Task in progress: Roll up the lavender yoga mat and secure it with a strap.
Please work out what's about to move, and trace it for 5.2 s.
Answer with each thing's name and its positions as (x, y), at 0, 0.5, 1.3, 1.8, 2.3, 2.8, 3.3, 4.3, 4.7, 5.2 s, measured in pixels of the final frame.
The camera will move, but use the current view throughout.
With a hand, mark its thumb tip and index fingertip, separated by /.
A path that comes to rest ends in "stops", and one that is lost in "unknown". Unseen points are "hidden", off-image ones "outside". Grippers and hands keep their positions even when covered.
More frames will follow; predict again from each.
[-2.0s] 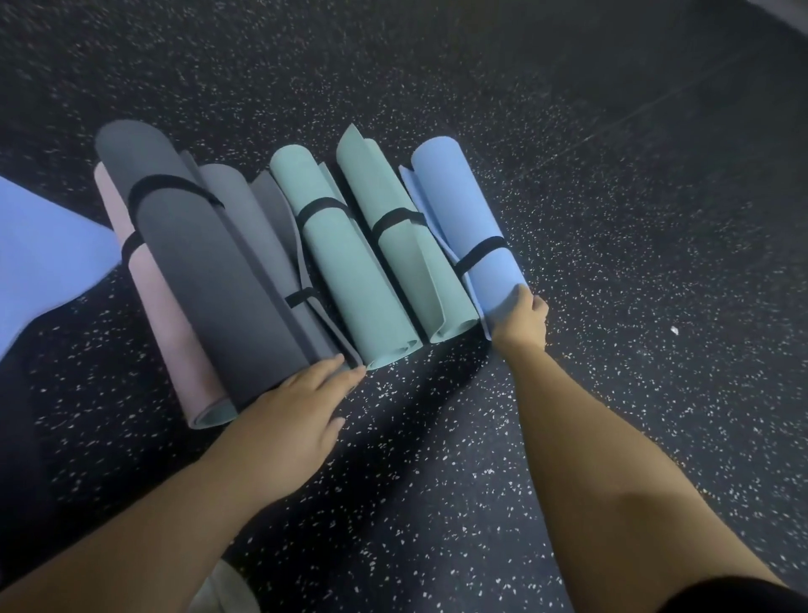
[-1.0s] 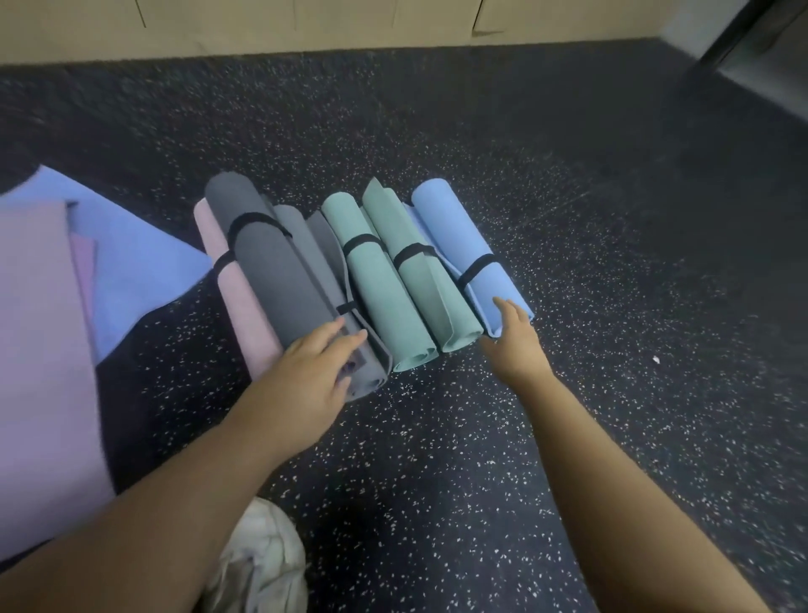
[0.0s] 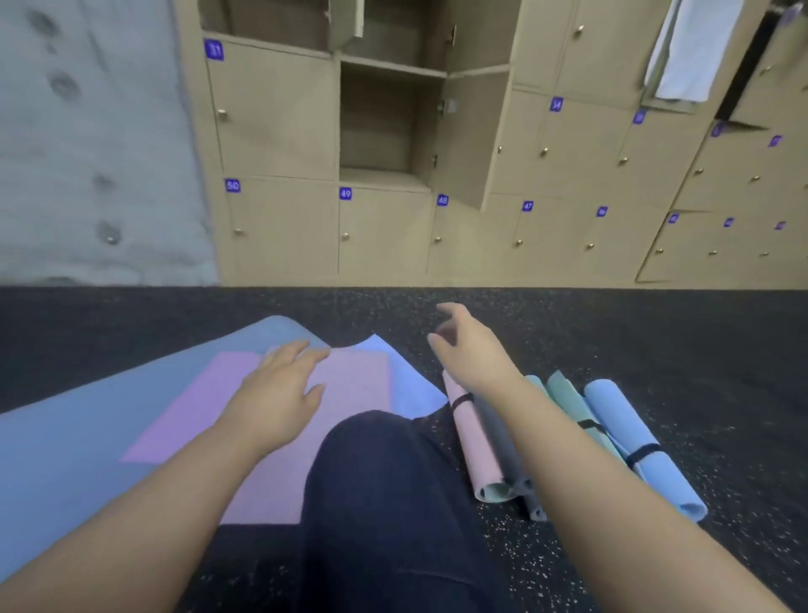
lavender yoga mat: (322, 411) (322, 411) (322, 411) (322, 411) (323, 427) (325, 426) (336, 389) (219, 351) (167, 465) (174, 472)
left hand: (318, 382)/(323, 345) (225, 439)/(229, 405) (224, 501)/(216, 481) (231, 507)/(212, 491) (228, 508)/(214, 494) (220, 479)/(216, 454) (246, 459)/(266, 432) (170, 507)/(208, 435) (195, 554)/(210, 526) (185, 579)/(197, 547)
right hand: (430, 331)/(436, 300) (342, 391)/(347, 362) (330, 455)/(330, 434) (317, 491)/(312, 468) (304, 506)/(298, 480) (293, 504)/(293, 473) (266, 405)/(274, 383) (255, 406)/(260, 362) (251, 524)/(247, 502) (271, 515)/(273, 514)

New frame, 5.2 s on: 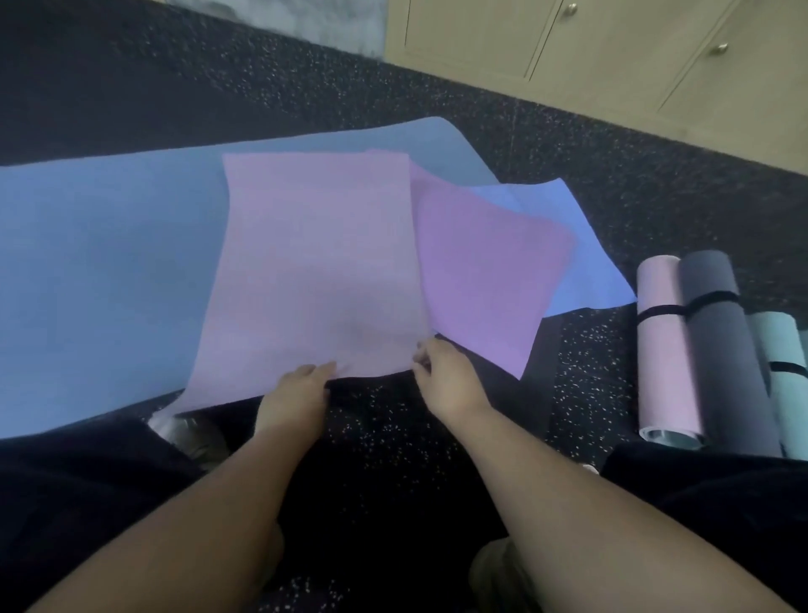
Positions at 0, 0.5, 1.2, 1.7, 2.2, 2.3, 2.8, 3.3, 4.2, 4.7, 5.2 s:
lavender yoga mat: (316, 265) (357, 253) (395, 263) (396, 271) (393, 270) (393, 271) (393, 271) (392, 272) (384, 281) stops
left hand: (321, 385)/(334, 357) (342, 352)/(347, 330) (354, 370)/(356, 373) (356, 367)/(357, 373) (361, 365)/(355, 359) (365, 361)/(361, 353) (374, 384)/(356, 372) (358, 374)/(357, 359) (364, 366)/(340, 366) (371, 388)/(353, 375) (374, 362)/(360, 364)
right hand: (416, 363)/(417, 362) (468, 376)/(457, 350) (450, 435)/(445, 398) (423, 457)/(425, 391) (405, 400)/(419, 358) (407, 404)/(419, 367) (413, 381)/(418, 375) (419, 374)/(423, 373) (413, 372)/(430, 384) (413, 365)/(422, 367) (403, 372)/(407, 362)

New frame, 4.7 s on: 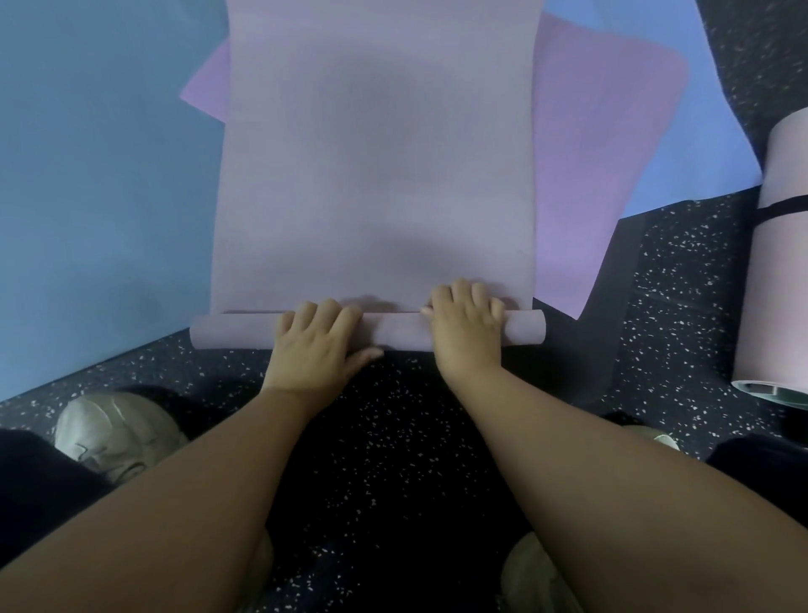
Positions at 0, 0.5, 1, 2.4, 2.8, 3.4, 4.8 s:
lavender yoga mat: (376, 177) (377, 172) (376, 155) (401, 218) (397, 250) (398, 239) (403, 203)
left hand: (369, 344)/(343, 325) (370, 311)/(351, 307) (362, 270)/(353, 263) (392, 334)/(373, 311) (391, 350)/(377, 330) (383, 319)/(369, 301) (414, 301)/(392, 202)
right hand: (427, 304)/(440, 304) (413, 321)/(418, 302) (394, 299)/(423, 241) (427, 334)/(444, 324) (429, 356)/(443, 336) (409, 360)/(438, 297) (439, 292)/(457, 247)

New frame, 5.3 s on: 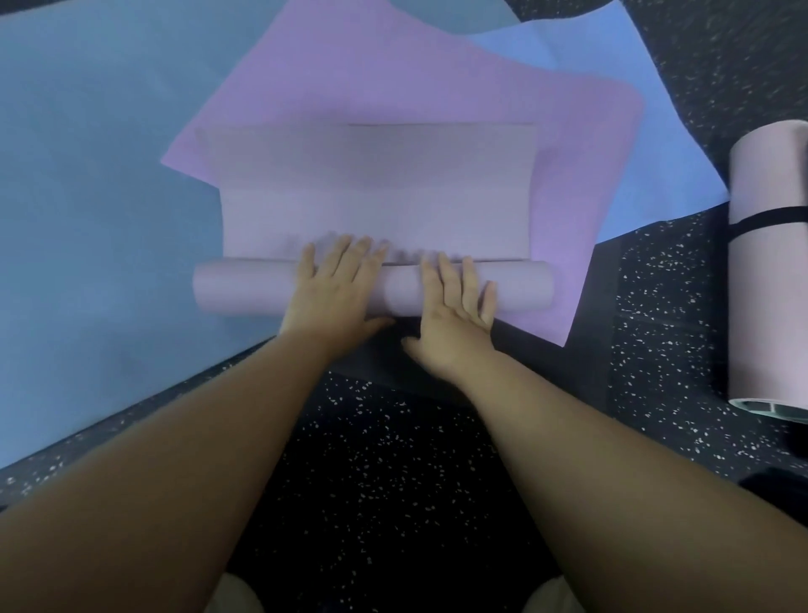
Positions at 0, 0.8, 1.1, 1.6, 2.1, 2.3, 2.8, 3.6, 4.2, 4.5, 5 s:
lavender yoga mat: (376, 240) (379, 237) (386, 291) (393, 333) (391, 326) (390, 320) (391, 298) (389, 268) (388, 273) (394, 309) (443, 351)
left hand: (387, 321)/(373, 245) (372, 307)/(364, 258) (384, 352)/(383, 299) (403, 384)/(395, 321) (408, 361)/(386, 263) (407, 344)/(372, 289) (391, 348)/(382, 283) (395, 302)/(379, 197) (397, 308)/(374, 242) (391, 339)/(378, 290) (349, 495)/(361, 429)
right hand: (407, 334)/(429, 252) (401, 298)/(415, 252) (404, 350)/(420, 316) (419, 386)/(429, 337) (447, 416)/(439, 337) (418, 396)/(437, 313) (411, 344)/(420, 257) (418, 306)/(422, 229) (406, 299)/(424, 209) (399, 347)/(394, 255) (440, 388)/(446, 318)

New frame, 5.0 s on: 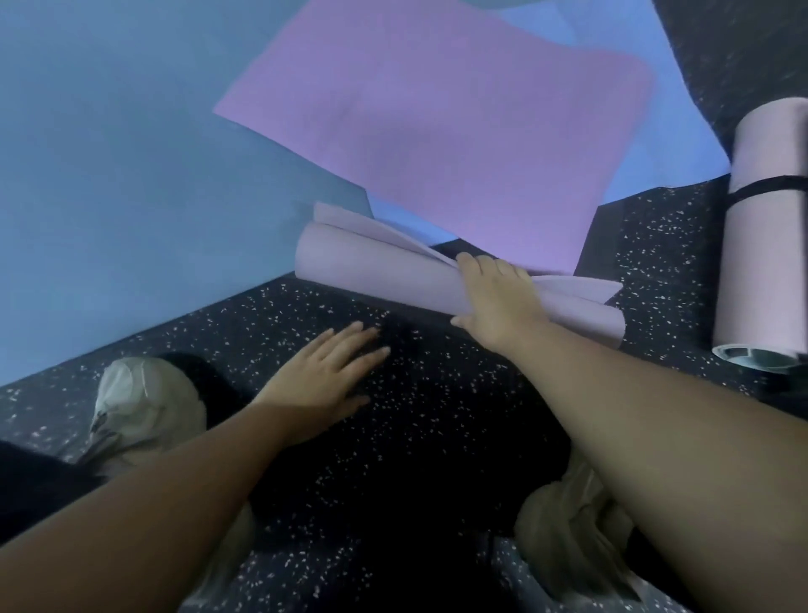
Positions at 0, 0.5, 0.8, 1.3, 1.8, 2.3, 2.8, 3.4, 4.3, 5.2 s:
lavender yoga mat: (454, 283) (456, 325) (454, 350) (439, 357) (441, 342) (424, 302) (425, 383) (396, 477) hidden (478, 450)
black elastic strap: hidden hidden hidden hidden (344, 405) (280, 427) (182, 489) (253, 586) hidden hidden
bunch of black straps: hidden hidden hidden (426, 529) (385, 416) (331, 475) stops
left hand: (366, 396)/(379, 346) (439, 565)/(465, 486) (390, 611)/(452, 559) (381, 567)/(438, 549) (343, 423)/(365, 380) (247, 425)/(285, 408) (258, 474)/(54, 219) (321, 539)/(252, 438) unknown
right hand: (450, 315)/(459, 254) (460, 367)/(484, 288) (461, 390)/(476, 313) (452, 397)/(470, 316) (455, 381)/(470, 304) (439, 377)/(471, 274) (447, 454)/(454, 352) (387, 495)/(393, 349) unknown

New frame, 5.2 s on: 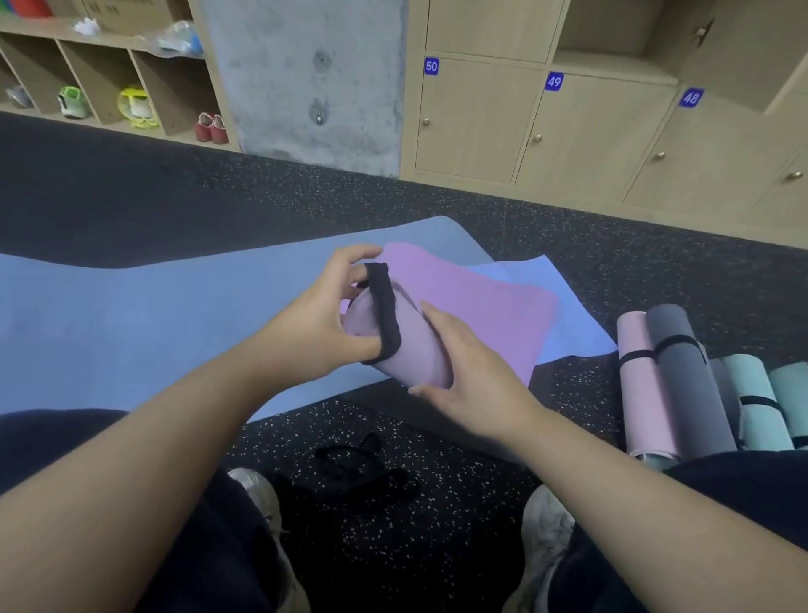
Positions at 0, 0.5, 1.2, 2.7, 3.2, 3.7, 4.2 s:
lavender yoga mat: (423, 354) (425, 368) (422, 399) (457, 429) (462, 431) (457, 424) (456, 420)
black elastic strap: (384, 316) (387, 348) (413, 374) (460, 414) (466, 420) (460, 413) (452, 442)
left hand: (399, 337)/(383, 246) (387, 377)/(403, 262) (405, 374)/(380, 286) (437, 409)/(424, 379) (439, 409)/(437, 411) (428, 396)/(423, 395) (421, 427)/(419, 427)
right hand: (409, 387)/(422, 296) (403, 405)/(389, 323) (394, 420)/(434, 311) (483, 419)/(492, 416) (492, 411)/(497, 410) (487, 413)/(495, 414) (480, 444)/(488, 447)

